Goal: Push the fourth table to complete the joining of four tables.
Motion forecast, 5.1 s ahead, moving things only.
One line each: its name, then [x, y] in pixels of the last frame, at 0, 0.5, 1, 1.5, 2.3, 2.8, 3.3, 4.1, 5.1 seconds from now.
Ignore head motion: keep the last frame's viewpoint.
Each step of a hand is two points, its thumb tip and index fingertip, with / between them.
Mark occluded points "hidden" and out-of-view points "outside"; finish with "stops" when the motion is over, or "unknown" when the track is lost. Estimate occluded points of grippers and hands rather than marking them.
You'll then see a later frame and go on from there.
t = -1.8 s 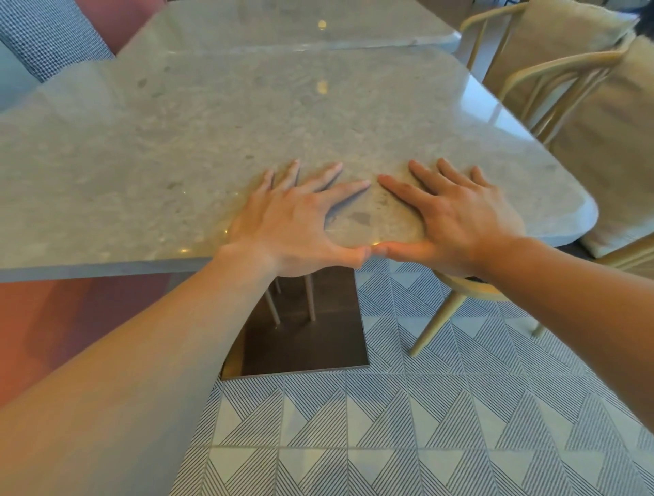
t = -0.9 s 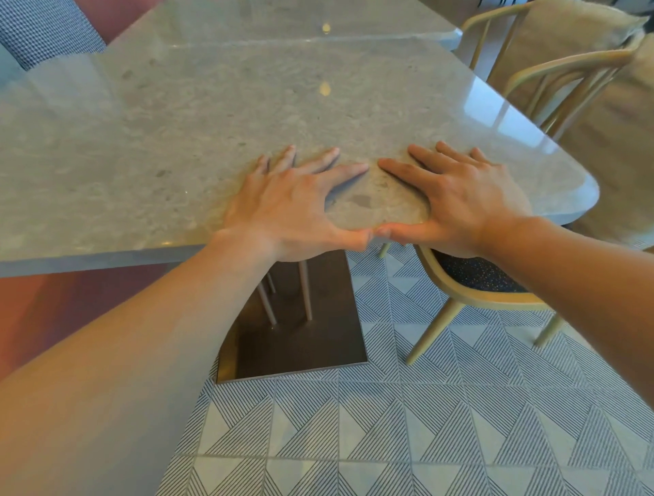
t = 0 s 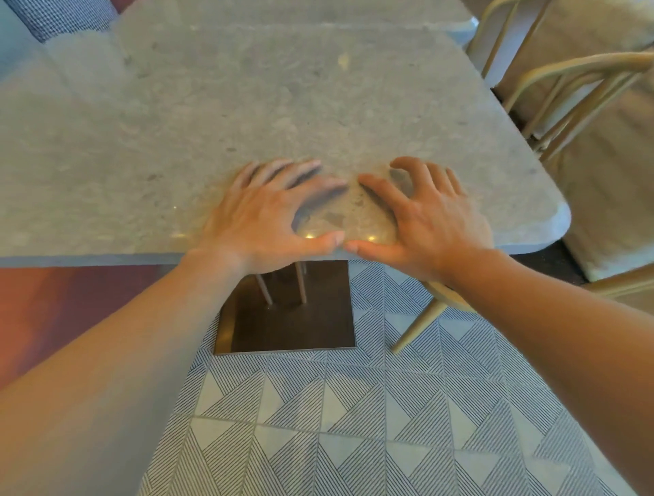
grey marble-top pedestal table: [261, 121] [261, 121] [261, 121] [261, 121] [261, 121] [261, 121] [261, 121] [261, 121] [320, 124]
left hand: [345, 239]/[346, 176] [334, 198]/[316, 140] unknown
right hand: [347, 243]/[367, 179] [359, 193]/[390, 148] unknown

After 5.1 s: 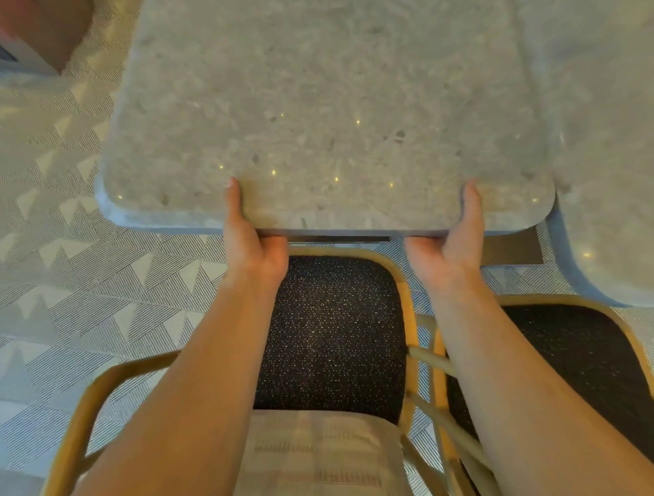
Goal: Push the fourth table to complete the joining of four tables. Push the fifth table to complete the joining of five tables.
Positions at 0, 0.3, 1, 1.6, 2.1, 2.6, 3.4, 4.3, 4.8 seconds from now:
grey marble-top pedestal table: [332, 66] [325, 54] [326, 64] [321, 86] [324, 109] [326, 124] hidden hidden hidden
left hand: [239, 179]/[263, 171] [248, 181]/[260, 177] [249, 197]/[253, 192] [246, 223]/[249, 214] [248, 242]/[248, 234] [245, 252]/[248, 245] unknown
right hand: [459, 179]/[438, 175] [453, 181]/[443, 178] [452, 197]/[447, 196] [456, 222]/[449, 217] [458, 239]/[449, 235] [462, 248]/[449, 240] unknown

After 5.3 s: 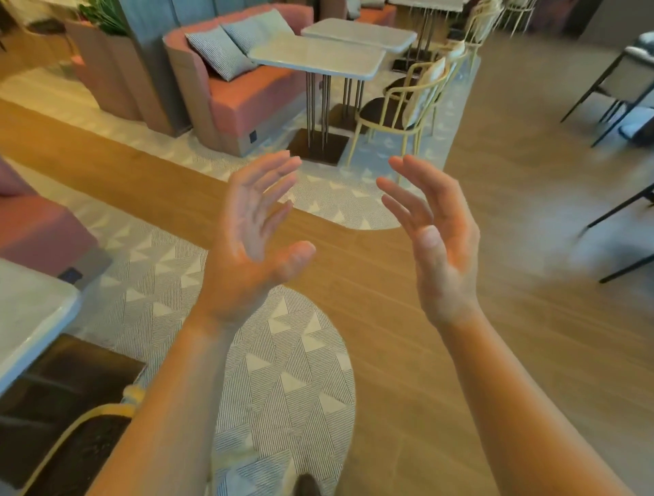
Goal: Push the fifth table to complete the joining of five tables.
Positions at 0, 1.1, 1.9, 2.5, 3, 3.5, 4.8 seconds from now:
left hand: [316, 233]/[285, 151] [327, 37]/[315, 22] outside outside outside [289, 34]/[288, 27] [292, 62]/[295, 55]
right hand: [420, 208]/[406, 160] [354, 31]/[354, 33] outside outside outside [297, 29]/[305, 36] [296, 65]/[304, 59]

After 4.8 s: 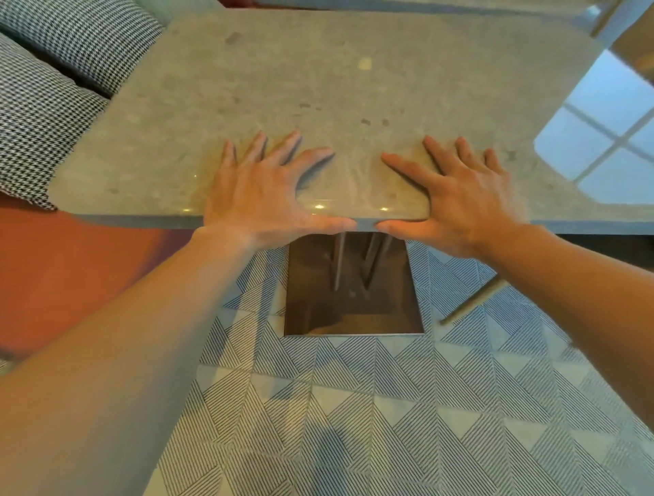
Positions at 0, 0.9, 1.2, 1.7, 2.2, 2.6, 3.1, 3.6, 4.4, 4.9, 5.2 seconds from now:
grey marble-top pedestal table: [373, 102] [380, 98] [379, 95] [377, 89] [373, 85] [364, 81] [357, 78] [349, 74] [364, 77] [381, 80] [382, 77]
left hand: [358, 217]/[331, 138] [354, 207]/[330, 132] [352, 196]/[330, 126] [347, 188]/[327, 120] [335, 180]/[320, 114] [321, 172]/[311, 107] [307, 156]/[301, 102] [298, 150]/[296, 98] [428, 176]/[437, 114] stops
right hand: [377, 222]/[384, 151] [373, 211]/[382, 150] [372, 199]/[380, 139] [367, 191]/[375, 132] [354, 183]/[368, 127] [340, 172]/[358, 118] [326, 163]/[348, 112] [319, 156]/[343, 107] [446, 172]/[455, 119] [451, 172]/[460, 124] [451, 173]/[459, 124]

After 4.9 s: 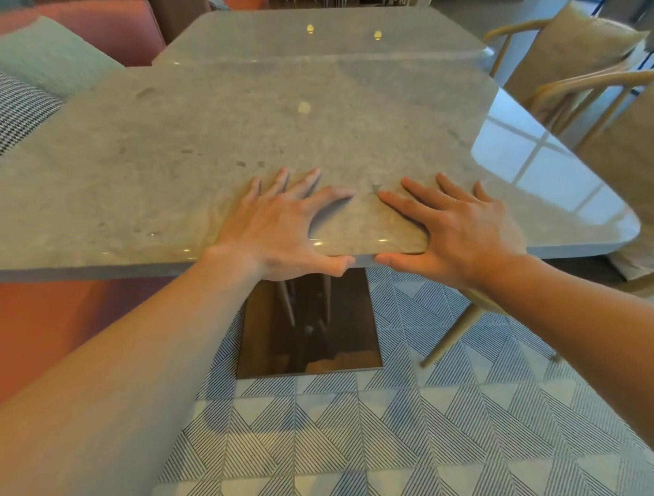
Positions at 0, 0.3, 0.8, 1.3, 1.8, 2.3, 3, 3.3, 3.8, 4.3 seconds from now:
grey marble-top pedestal table: [296, 148] [296, 145] [271, 156] stops
right hand: [377, 257]/[381, 193] [377, 259]/[380, 193] [358, 245]/[377, 187] unknown

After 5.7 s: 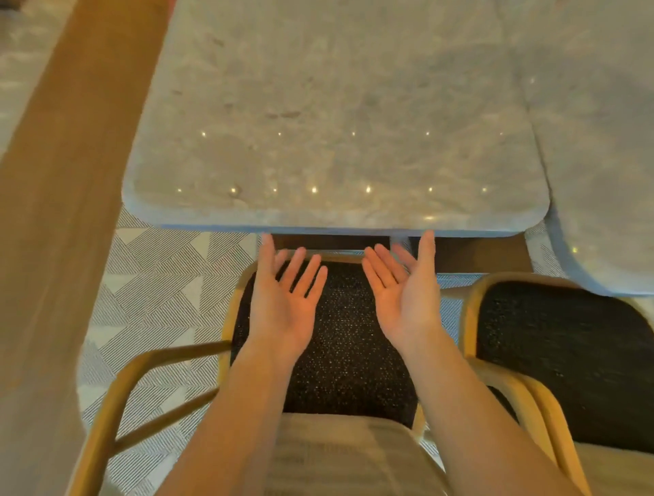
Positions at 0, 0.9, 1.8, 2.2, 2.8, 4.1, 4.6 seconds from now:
grey marble-top pedestal table: [337, 77] [339, 102] [343, 101] [340, 108] [344, 131] [336, 143] [340, 153]
left hand: [275, 237]/[290, 245] [274, 183]/[276, 180] [280, 187]/[277, 187] [279, 200]/[274, 194] [279, 222]/[274, 222] [274, 247]/[265, 243] [276, 250]/[267, 248]
right hand: [419, 234]/[388, 243] [426, 186]/[416, 179] [423, 189]/[419, 184] [426, 201]/[420, 196] [427, 220]/[423, 217] [432, 245]/[426, 236] [432, 249]/[424, 239]

